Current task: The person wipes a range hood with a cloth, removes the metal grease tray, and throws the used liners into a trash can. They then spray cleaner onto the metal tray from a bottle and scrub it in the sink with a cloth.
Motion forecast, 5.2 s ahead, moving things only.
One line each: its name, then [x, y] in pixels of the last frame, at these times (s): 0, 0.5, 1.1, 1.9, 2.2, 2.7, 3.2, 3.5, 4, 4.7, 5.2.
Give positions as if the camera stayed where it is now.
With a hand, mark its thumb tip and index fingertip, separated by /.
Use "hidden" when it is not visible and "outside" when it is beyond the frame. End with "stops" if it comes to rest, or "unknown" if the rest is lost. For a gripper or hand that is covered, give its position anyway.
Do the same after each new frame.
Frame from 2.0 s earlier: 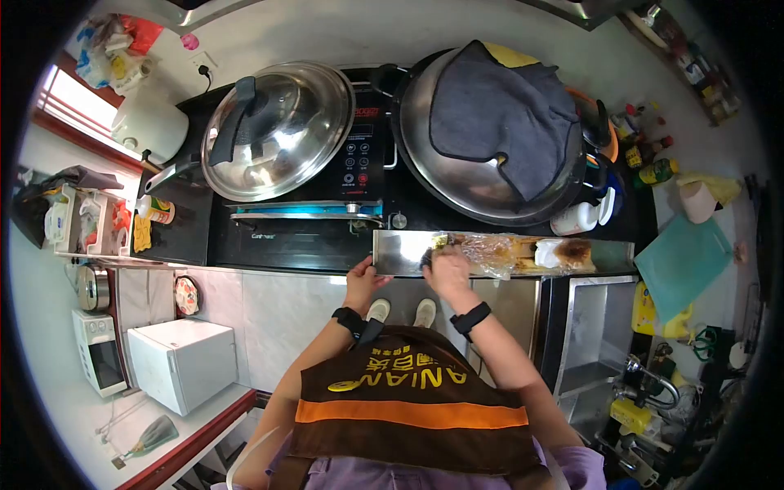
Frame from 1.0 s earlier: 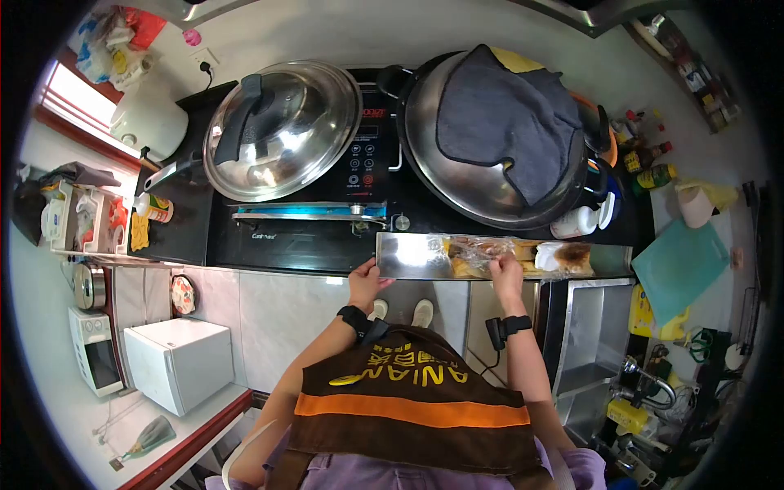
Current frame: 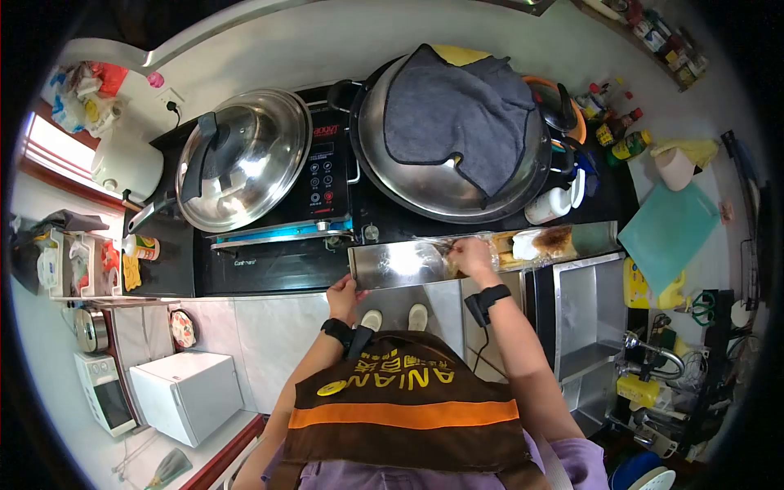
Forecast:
greasy plastic and paper liner: [505, 249] [518, 248] [534, 243] [541, 244] [538, 243] [546, 241] [541, 241] [545, 242] [529, 244] [535, 243] [528, 246]
left hand: [352, 277]/[353, 273] [354, 274]/[352, 271] [353, 272]/[353, 274] [351, 274]/[352, 275] [350, 273]/[352, 274] [346, 272]/[350, 276] [348, 273]/[352, 277] [349, 273]/[351, 277] [354, 275]/[356, 278] [362, 282]/[364, 285] [363, 283]/[364, 284]
right hand: [454, 249]/[455, 249] [513, 246]/[515, 243] [549, 244]/[555, 241] [534, 243]/[536, 242] [572, 241]/[572, 245] [546, 239]/[547, 241] [494, 247]/[495, 246] [502, 241]/[509, 240] [571, 239]/[579, 239] [533, 249]/[533, 249] [501, 259]/[512, 260]

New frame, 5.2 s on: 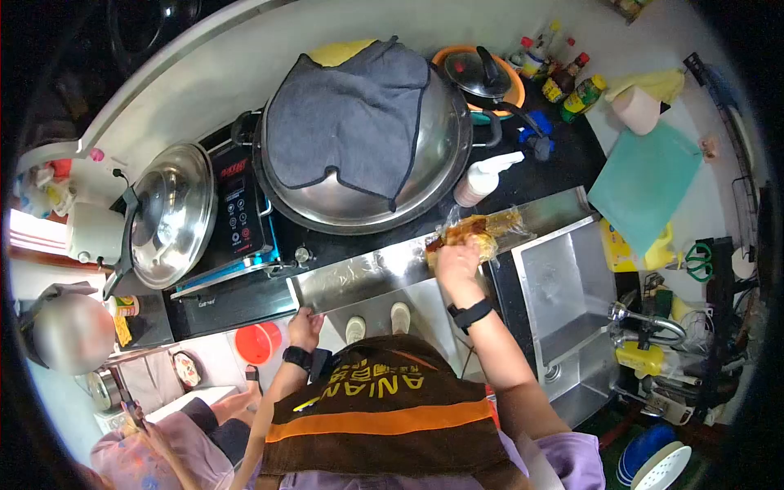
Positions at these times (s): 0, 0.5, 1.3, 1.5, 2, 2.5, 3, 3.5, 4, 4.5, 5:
long metal grease tray: [441, 255] [444, 252] [402, 262] [391, 266] [413, 255] [441, 251] [442, 244] [450, 240] [450, 243] [451, 235] [446, 212]
greasy plastic and paper liner: [468, 235] [469, 239] [430, 251] [437, 246] [419, 249] [448, 246] [430, 251] [411, 242] [477, 339] [496, 435] [488, 424]
left hand: [307, 305]/[309, 305] [306, 304]/[309, 304] [306, 302]/[311, 301] [302, 302]/[308, 302] [306, 303]/[308, 303] [306, 300]/[307, 300] [301, 297]/[304, 296] [302, 295]/[310, 291] stops
right hand: [439, 255]/[453, 254] [519, 219]/[522, 217] [435, 234]/[436, 229] [437, 236]/[443, 230] [402, 264]/[407, 264] [466, 232]/[479, 243] [434, 248]/[447, 242] [425, 254]/[432, 251] [485, 350]/[499, 328] [501, 444]/[512, 436] [518, 451]/[518, 444]

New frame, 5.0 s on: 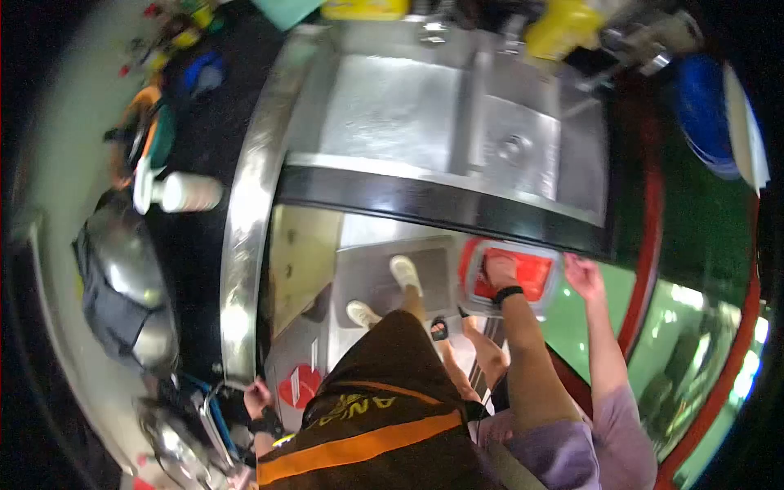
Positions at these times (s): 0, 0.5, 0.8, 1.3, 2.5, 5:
long metal grease tray: [249, 202] [266, 227] [255, 240] [269, 219] [253, 287] hidden
white spray bottle: [181, 192] [181, 192] [181, 192] [175, 185] [337, 169] [529, 116]
left hand: [254, 378]/[258, 373] [254, 381]/[255, 380] [260, 386]/[260, 383] [269, 388]/[270, 380] [223, 419]/[208, 390] unknown
right hand: [580, 261]/[572, 253] [513, 271]/[512, 263] [369, 242]/[370, 237] [162, 211]/[164, 157] [326, 153]/[339, 103] unknown

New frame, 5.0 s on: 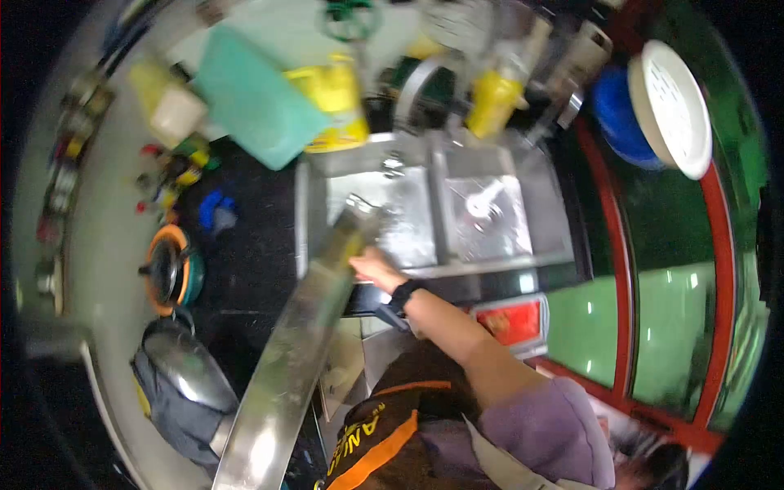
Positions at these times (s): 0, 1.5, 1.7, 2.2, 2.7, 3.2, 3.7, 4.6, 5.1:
long metal grease tray: hidden [329, 364] [329, 363] [338, 347] [384, 295] [394, 262] [384, 237] [382, 239] [393, 237]
white spray bottle: [483, 202] hidden hidden hidden [505, 214] [522, 221] [349, 308] [375, 311] [466, 290]

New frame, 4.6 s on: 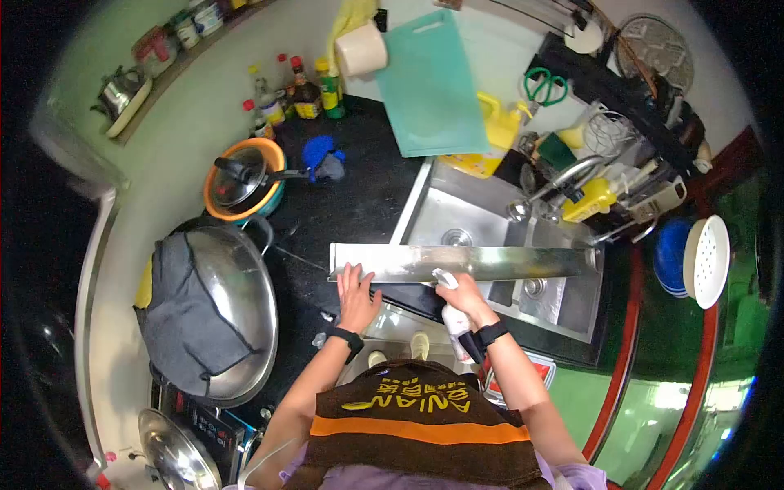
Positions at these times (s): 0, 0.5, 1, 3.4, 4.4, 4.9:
white spray bottle: [456, 316] [524, 330] [560, 319] [416, 315] [418, 288] [409, 319]
left hand: [376, 290]/[370, 272] [369, 298]/[367, 280] [377, 306]/[378, 290] [430, 357]/[405, 321] [363, 349]/[342, 329] [406, 343]/[383, 317]
right hand: [438, 285]/[443, 282] [530, 291]/[527, 294] [575, 283]/[572, 284] [394, 275]/[386, 270] [390, 264]/[383, 256] [382, 289]/[380, 284]

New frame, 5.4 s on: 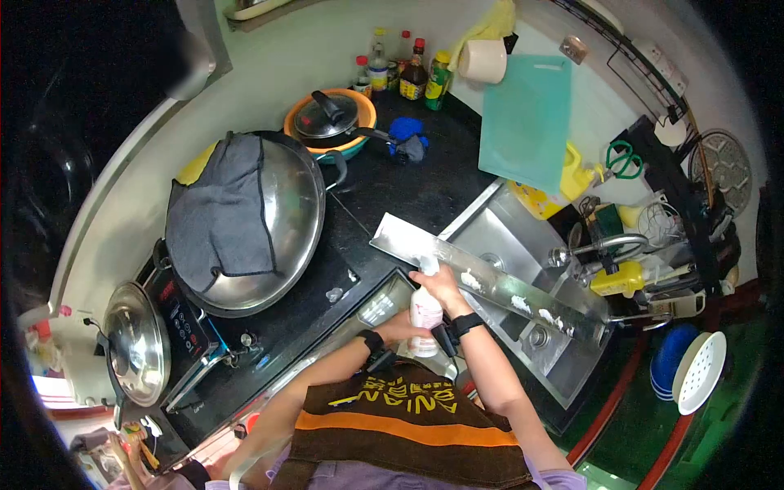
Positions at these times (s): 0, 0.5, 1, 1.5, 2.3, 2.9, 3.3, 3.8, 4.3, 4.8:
white spray bottle: [425, 312] [446, 322] [486, 339] [513, 348] [466, 320] [412, 306] [406, 297] [406, 306] [384, 296] [254, 371]
left hand: [430, 333]/[434, 311] [445, 343]/[456, 325] [474, 358]/[488, 339] [501, 360]/[513, 348] [460, 335]/[469, 324] [411, 325]/[422, 311] [403, 325]/[402, 313] [406, 332]/[403, 320] [390, 323]/[380, 285] [282, 373]/[255, 363]
right hand: [413, 273]/[420, 267] [447, 283]/[453, 283] [502, 306]/[505, 305] [538, 316]/[540, 316] [480, 277]/[482, 279] [407, 259]/[412, 256] [403, 244]/[401, 247] [400, 252]/[400, 257] [410, 292]/[412, 250] [425, 261]/[423, 252]

